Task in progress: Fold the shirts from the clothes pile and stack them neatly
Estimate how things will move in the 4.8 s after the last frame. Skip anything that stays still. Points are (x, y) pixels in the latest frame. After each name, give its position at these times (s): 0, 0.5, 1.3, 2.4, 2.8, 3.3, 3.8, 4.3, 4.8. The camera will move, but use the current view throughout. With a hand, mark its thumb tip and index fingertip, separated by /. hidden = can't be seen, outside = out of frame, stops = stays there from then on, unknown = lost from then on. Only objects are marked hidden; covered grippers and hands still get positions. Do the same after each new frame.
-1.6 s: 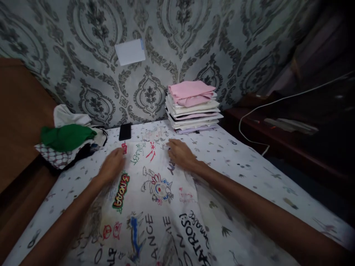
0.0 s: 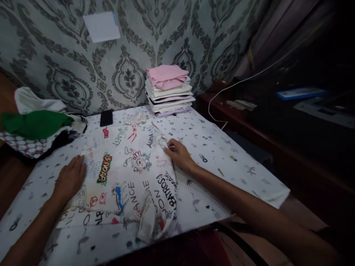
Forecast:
left hand: (85, 165)/(82, 157) (96, 156)/(95, 154) (161, 132)/(163, 133) (161, 252)/(169, 247) (135, 194)/(139, 192) unknown
right hand: (165, 150)/(168, 150) (171, 155)/(170, 142) (181, 164)/(186, 169) (181, 208)/(192, 216) (173, 190)/(174, 193) (180, 203)/(189, 197) (177, 206)/(187, 207) (185, 239)/(193, 224) (186, 213)/(181, 211)

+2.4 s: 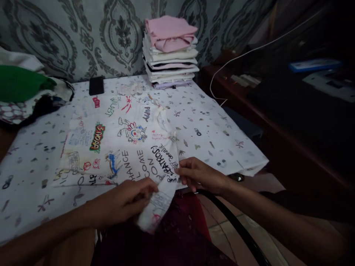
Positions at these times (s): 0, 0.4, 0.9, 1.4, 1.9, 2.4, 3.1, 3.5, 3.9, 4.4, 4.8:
left hand: (151, 202)/(159, 199) (128, 157)/(132, 157) unknown
right hand: (172, 171)/(182, 177) (166, 155)/(167, 158) (171, 168)/(180, 163) (168, 168)/(178, 170) (173, 194)/(181, 184) (176, 174)/(172, 173) (118, 127)/(117, 119) (130, 123)/(129, 117) (127, 109)/(123, 105) (135, 84)/(137, 81) (136, 78)/(135, 76)

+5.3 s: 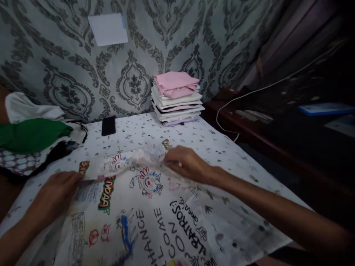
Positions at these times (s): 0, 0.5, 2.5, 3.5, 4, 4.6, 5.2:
white shirt with colorful doodles: (130, 194) (127, 201) (128, 189) (129, 193) stops
left hand: (76, 182)/(83, 179) (81, 186)/(86, 184) (77, 154)/(73, 154) (133, 182)/(134, 184) (124, 157)/(122, 147) (75, 160)/(77, 153) (92, 201)/(95, 180)
right hand: (166, 160)/(164, 164) (171, 185)/(169, 189) (163, 132)/(166, 132) (150, 163)/(149, 152) (146, 145)/(151, 136) (147, 144)/(152, 136) (177, 173)/(171, 161)

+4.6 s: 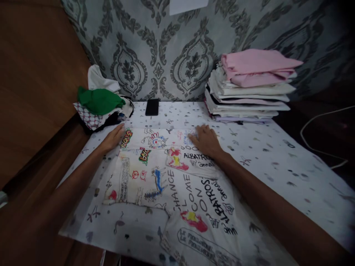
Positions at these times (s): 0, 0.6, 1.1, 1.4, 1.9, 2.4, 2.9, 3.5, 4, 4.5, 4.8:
white shirt with colorful doodles: (164, 170) (164, 170) (162, 175) (162, 172) (167, 155) (166, 154) (168, 155) (166, 157) (167, 157) (169, 152) (163, 150)
left hand: (126, 130)/(126, 124) (136, 166)/(139, 150) outside outside (193, 125)/(182, 126) (194, 128)/(188, 125) (196, 133)/(191, 131) (194, 132)/(190, 132) (190, 131)/(187, 131) (192, 132)/(189, 132) (186, 130)/(184, 132)
right hand: (190, 134)/(197, 127) (223, 175)/(218, 160) (234, 191)/(217, 182) (231, 182)/(216, 174) (236, 174)/(231, 154) (234, 179)/(229, 163) (239, 181)/(231, 169) (240, 184)/(233, 175) (247, 180)/(243, 180) (229, 170)/(225, 170) (193, 140)/(188, 135)

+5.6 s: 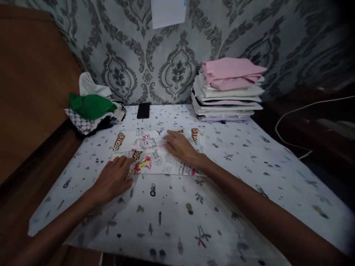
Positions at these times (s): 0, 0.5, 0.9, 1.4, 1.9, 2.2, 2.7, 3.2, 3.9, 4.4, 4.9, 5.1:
left hand: (128, 177)/(134, 165) (122, 165)/(123, 164) (115, 160)/(110, 163) (117, 163)/(110, 164) (112, 157)/(112, 152) (112, 153)/(112, 150) (112, 156)/(114, 153) (113, 166)/(111, 157) (120, 159)/(123, 148) (119, 149)/(122, 139) (131, 155)/(130, 143) (131, 154)/(131, 143)
right hand: (167, 144)/(164, 140) (143, 165)/(139, 164) (143, 170)/(144, 174) (146, 157)/(147, 158) (148, 153)/(145, 151) (131, 168)/(129, 167) (117, 158)/(110, 162) (122, 160)/(114, 161) (144, 166)/(143, 154) (146, 163)/(147, 154) (165, 156)/(173, 143) (181, 157)/(187, 143)

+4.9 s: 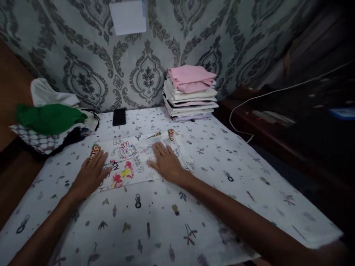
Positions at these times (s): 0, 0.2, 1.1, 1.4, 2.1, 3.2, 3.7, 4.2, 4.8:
white shirt with colorful doodles: (138, 158) (138, 158) (138, 158) (138, 158) (135, 160) (153, 157) stops
left hand: (109, 168)/(107, 154) (109, 167)/(107, 154) (116, 150)/(117, 142) (103, 147)/(98, 139) (91, 149)/(89, 147) (131, 139)/(130, 133) (128, 137)/(129, 137) (131, 173)/(132, 158) (132, 135)/(132, 136)
right hand: (146, 161)/(152, 146) (161, 159)/(165, 145) (119, 148)/(121, 138) (120, 147)/(125, 137) (95, 171)/(100, 164) (133, 178)/(133, 174) (136, 179)/(131, 168) (140, 174)/(138, 163) (139, 149)/(136, 150)

